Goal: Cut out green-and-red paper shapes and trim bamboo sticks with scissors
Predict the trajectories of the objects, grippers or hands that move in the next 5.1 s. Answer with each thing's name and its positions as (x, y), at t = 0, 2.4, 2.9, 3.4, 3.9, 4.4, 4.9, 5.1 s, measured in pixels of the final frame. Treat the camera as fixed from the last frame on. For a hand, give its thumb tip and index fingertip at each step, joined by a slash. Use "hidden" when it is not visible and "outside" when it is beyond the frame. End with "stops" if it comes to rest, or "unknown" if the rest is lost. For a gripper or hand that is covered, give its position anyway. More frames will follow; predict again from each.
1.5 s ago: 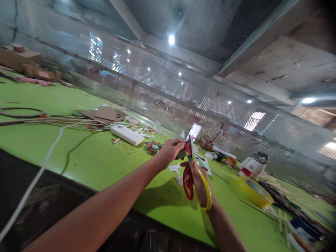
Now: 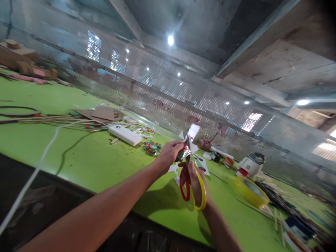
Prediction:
green-and-red paper shape: (183, 153) (184, 154) (185, 154) (186, 154) (189, 155) (190, 156) (185, 156) (189, 157)

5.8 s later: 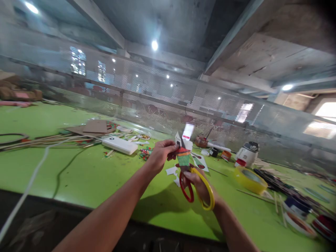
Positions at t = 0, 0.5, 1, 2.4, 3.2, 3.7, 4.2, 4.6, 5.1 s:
red and yellow handled scissors: (190, 175) (191, 176) (190, 176) (192, 169) (190, 172) (190, 172) (190, 172) (192, 171) (199, 164)
green-and-red paper shape: (184, 158) (185, 158) (186, 158) (182, 160) (173, 163) (173, 163) (172, 163) (174, 163) (177, 178)
left hand: (180, 147)/(178, 151) (183, 149)/(181, 153) (183, 150)/(181, 154) (180, 148)/(176, 147) (181, 150)/(179, 151) (181, 150)/(180, 151) (181, 150)/(179, 151) (183, 151)/(179, 152) (193, 172)/(192, 165)
right hand: (186, 174)/(186, 184) (180, 172)/(179, 169) (180, 170)/(178, 170) (185, 170)/(184, 166) (184, 174)/(182, 171) (184, 173)/(182, 172) (183, 172)/(180, 168) (184, 167)/(183, 168) (190, 165)/(191, 156)

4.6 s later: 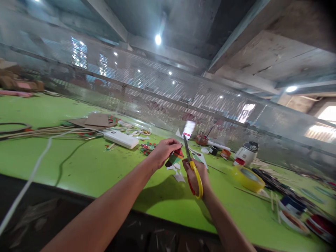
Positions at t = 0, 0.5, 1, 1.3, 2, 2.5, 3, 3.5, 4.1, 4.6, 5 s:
red and yellow handled scissors: (191, 167) (199, 160) (217, 160) (210, 161) (207, 163) (191, 166) (190, 169) stops
green-and-red paper shape: (174, 158) (177, 173) (196, 151) (188, 150) (186, 147) (171, 132) (172, 134) (174, 137) stops
left hand: (183, 147)/(180, 148) (193, 167)/(192, 161) (190, 149)/(191, 157) (198, 160)/(198, 161) (195, 157)/(194, 158) (180, 142)/(180, 144) (182, 144)/(182, 146) stops
right hand: (184, 163)/(182, 164) (190, 161)/(191, 152) (211, 152)/(215, 149) (203, 156)/(208, 149) (200, 156)/(203, 149) (183, 162)/(181, 158) (186, 161)/(179, 162) (187, 160)/(180, 163) (187, 160)/(181, 165) stops

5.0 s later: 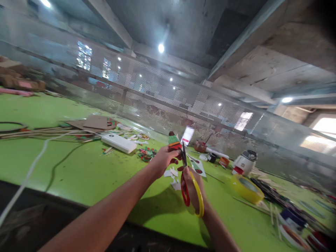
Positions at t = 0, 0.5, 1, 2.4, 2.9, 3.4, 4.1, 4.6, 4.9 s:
left hand: (182, 153)/(183, 154) (179, 149)/(179, 150) (177, 149)/(178, 149) (176, 148)/(178, 147) (176, 148)/(174, 145) (175, 148)/(173, 145) (174, 149)/(175, 147) stops
right hand: (186, 166)/(178, 174) (184, 168)/(178, 175) (184, 167)/(179, 176) (181, 169)/(179, 180) (180, 170)/(176, 177) (180, 170)/(176, 178) stops

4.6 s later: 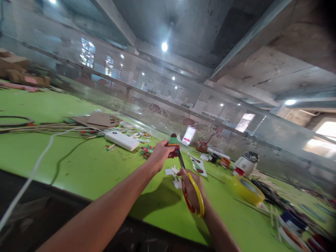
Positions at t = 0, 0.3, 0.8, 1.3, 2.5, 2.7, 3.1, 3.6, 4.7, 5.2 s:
red and yellow handled scissors: (188, 180) (188, 180) (190, 178) (192, 178) (192, 178) (192, 179) (192, 179) (191, 179) (190, 180) (193, 175)
right hand: (181, 169)/(178, 179) (181, 169)/(178, 178) (187, 168)/(177, 175) (184, 174)/(179, 171) (183, 173)/(180, 173) (183, 174)/(180, 174) (183, 176)/(180, 174) (182, 176)/(179, 174) (181, 175)/(177, 177) (185, 170)/(185, 175)

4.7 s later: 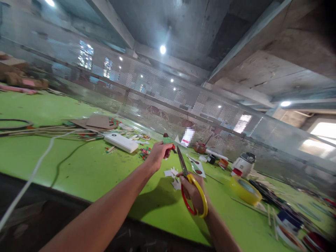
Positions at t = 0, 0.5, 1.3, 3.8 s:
left hand: (174, 146)/(171, 152) (177, 148)/(177, 149) (176, 149)/(176, 150) outside
right hand: (180, 177)/(177, 178) (184, 172)/(184, 176) (188, 173)/(186, 172) unknown

